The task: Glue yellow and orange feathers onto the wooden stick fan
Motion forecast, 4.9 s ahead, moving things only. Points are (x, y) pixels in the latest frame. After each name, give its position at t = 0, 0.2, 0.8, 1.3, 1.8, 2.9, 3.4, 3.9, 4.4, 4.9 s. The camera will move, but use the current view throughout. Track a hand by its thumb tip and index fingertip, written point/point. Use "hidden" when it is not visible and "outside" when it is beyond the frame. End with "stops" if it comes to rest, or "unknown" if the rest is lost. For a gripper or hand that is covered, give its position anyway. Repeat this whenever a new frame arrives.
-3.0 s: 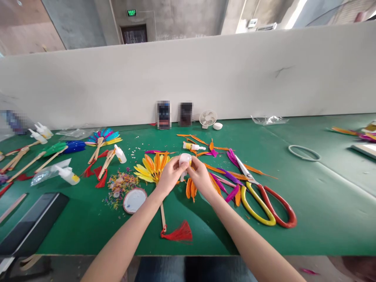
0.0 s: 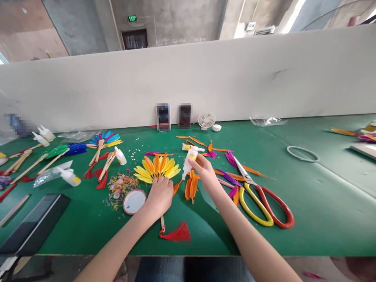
white glue bottle with yellow label: (190, 161) (192, 160) (195, 159) (192, 160) (187, 164) (179, 167) (177, 168) stops
orange feather: (176, 189) (175, 192) (172, 180) (169, 190) (169, 191) (168, 188) stops
left hand: (169, 189)/(171, 190) (176, 189)/(172, 186) (164, 181)/(166, 185) (163, 188)/(166, 189) (162, 187)/(165, 191) (184, 171)/(184, 161) (182, 170)/(179, 166) (181, 168)/(179, 168) (181, 167)/(176, 170) (181, 168)/(176, 170)
right hand: (188, 158)/(187, 156) (191, 156)/(189, 156) (196, 153)/(193, 154) (193, 156)/(190, 156) (187, 159)/(184, 159) (176, 169)/(176, 163) (175, 170)/(174, 165) stops

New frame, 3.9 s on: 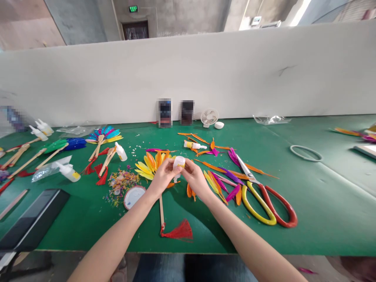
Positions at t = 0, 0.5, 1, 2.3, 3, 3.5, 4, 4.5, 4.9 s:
white glue bottle with yellow label: (179, 165) (178, 165) (178, 166) (196, 156) (196, 156) (192, 160) (203, 154) (197, 155) (196, 156)
orange feather: (170, 185) (170, 185) (170, 185) (177, 177) (175, 172) (164, 170) (166, 174) stops
left hand: (183, 165)/(180, 165) (183, 164)/(178, 166) (184, 165)/(177, 167) (166, 173)/(173, 175) (167, 172)/(174, 175) (167, 170)/(169, 173) (169, 176)/(171, 178) (167, 176)/(169, 178) (167, 178)/(168, 180)
right hand: (177, 167)/(175, 163) (178, 167)/(175, 164) (178, 166)/(174, 164) (196, 153)/(195, 151) (196, 153)/(195, 151) (192, 155)/(193, 157) (206, 150)/(205, 152) (194, 154)/(196, 153) (193, 154)/(194, 153)

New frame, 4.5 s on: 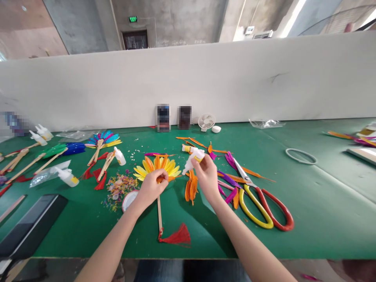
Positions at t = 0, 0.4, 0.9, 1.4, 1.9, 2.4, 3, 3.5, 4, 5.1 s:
white glue bottle with yellow label: (194, 160) (193, 160) (189, 161) (186, 162) (193, 162) (189, 161) (211, 155) (211, 157) (209, 158) (207, 157)
orange feather: (165, 179) (167, 180) (160, 177) (157, 175) (150, 171) (153, 164) (152, 167) (153, 165) (152, 166) (169, 174)
left hand: (165, 180)/(167, 182) (165, 182)/(166, 184) (162, 180)/(164, 181) (162, 178)/(163, 180) (155, 174)/(156, 174) (152, 170)/(151, 170) (152, 166)/(151, 166) (154, 167)/(154, 167) (151, 167)/(151, 167) (169, 171)/(172, 174)
right hand: (192, 159)/(193, 157) (190, 159)/(192, 157) (187, 161)/(189, 158) (185, 162)/(187, 159) (195, 157)/(199, 155) (197, 156)/(196, 161) (207, 155)/(210, 151) (201, 156)/(212, 155) (201, 159)/(213, 157) (171, 174)/(169, 171)

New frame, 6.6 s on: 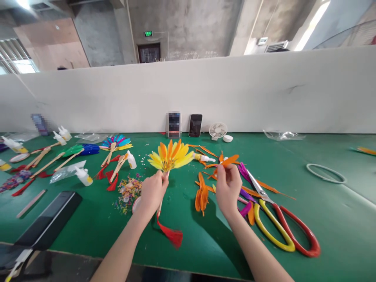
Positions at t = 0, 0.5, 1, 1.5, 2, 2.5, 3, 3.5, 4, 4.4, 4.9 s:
orange feather: (229, 161) (217, 161) (216, 161) (215, 163) (198, 148) (176, 141) (175, 140) (171, 141) (166, 145) (185, 134) (192, 141)
yellow and orange feather fan with red tassel: (169, 161) (159, 144) (160, 144) (157, 152) (160, 155) (162, 158) (165, 158) (162, 160) (159, 164) (155, 163) (156, 162)
left hand: (167, 175)/(165, 183) (163, 162)/(162, 171) (160, 161)/(168, 169) (164, 166)/(160, 167) (167, 167)/(163, 170) (170, 170)/(166, 171) (172, 171)/(168, 173) (170, 168)/(166, 174) (171, 170)/(168, 173) (165, 169)/(164, 172) (167, 170)/(165, 176)
right hand: (220, 165)/(219, 172) (210, 165)/(212, 173) (209, 165)/(210, 174) (208, 165)/(210, 173) (194, 151)/(195, 152) (178, 142)/(177, 144) (176, 141)/(175, 143) (171, 141)/(171, 145) (166, 144)/(166, 149) (181, 137)/(181, 141) (189, 141)/(191, 146)

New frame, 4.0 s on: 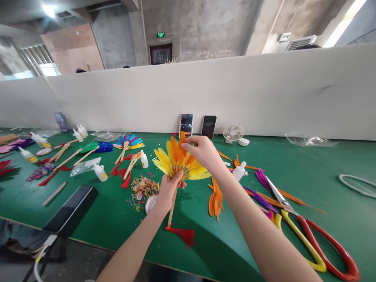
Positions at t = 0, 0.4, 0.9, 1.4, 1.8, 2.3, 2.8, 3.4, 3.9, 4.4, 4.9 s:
orange feather: (182, 145) (204, 134) (210, 142) (188, 146) (183, 150) (180, 152) (179, 151) (195, 141) (190, 150) (187, 153) (188, 153)
left hand: (186, 170)/(183, 172) (180, 168)/(178, 171) (182, 170)/(179, 175) (182, 170)/(180, 179) (184, 171)/(182, 179) (185, 171)/(182, 176) (184, 169)/(182, 174) (183, 169)/(180, 175) (183, 171)/(181, 181) stops
right hand: (182, 144)/(182, 148) (200, 137)/(199, 141) (207, 141)/(208, 146) (189, 147)/(190, 150) (185, 149)/(183, 153) (183, 150)/(179, 151) (184, 150)/(178, 148) (195, 139)/(193, 143) (189, 146)/(195, 154) (187, 149)/(194, 155) (187, 149)/(190, 154)

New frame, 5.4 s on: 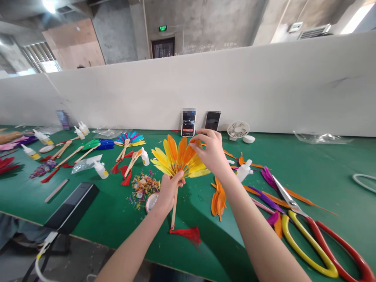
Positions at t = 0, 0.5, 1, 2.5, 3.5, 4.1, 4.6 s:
right hand: (191, 143)/(188, 144) (194, 140)/(190, 137) (189, 144)/(188, 145) (186, 145)/(183, 144) (195, 142)/(194, 142) (193, 145)/(193, 146) (191, 147)/(191, 147)

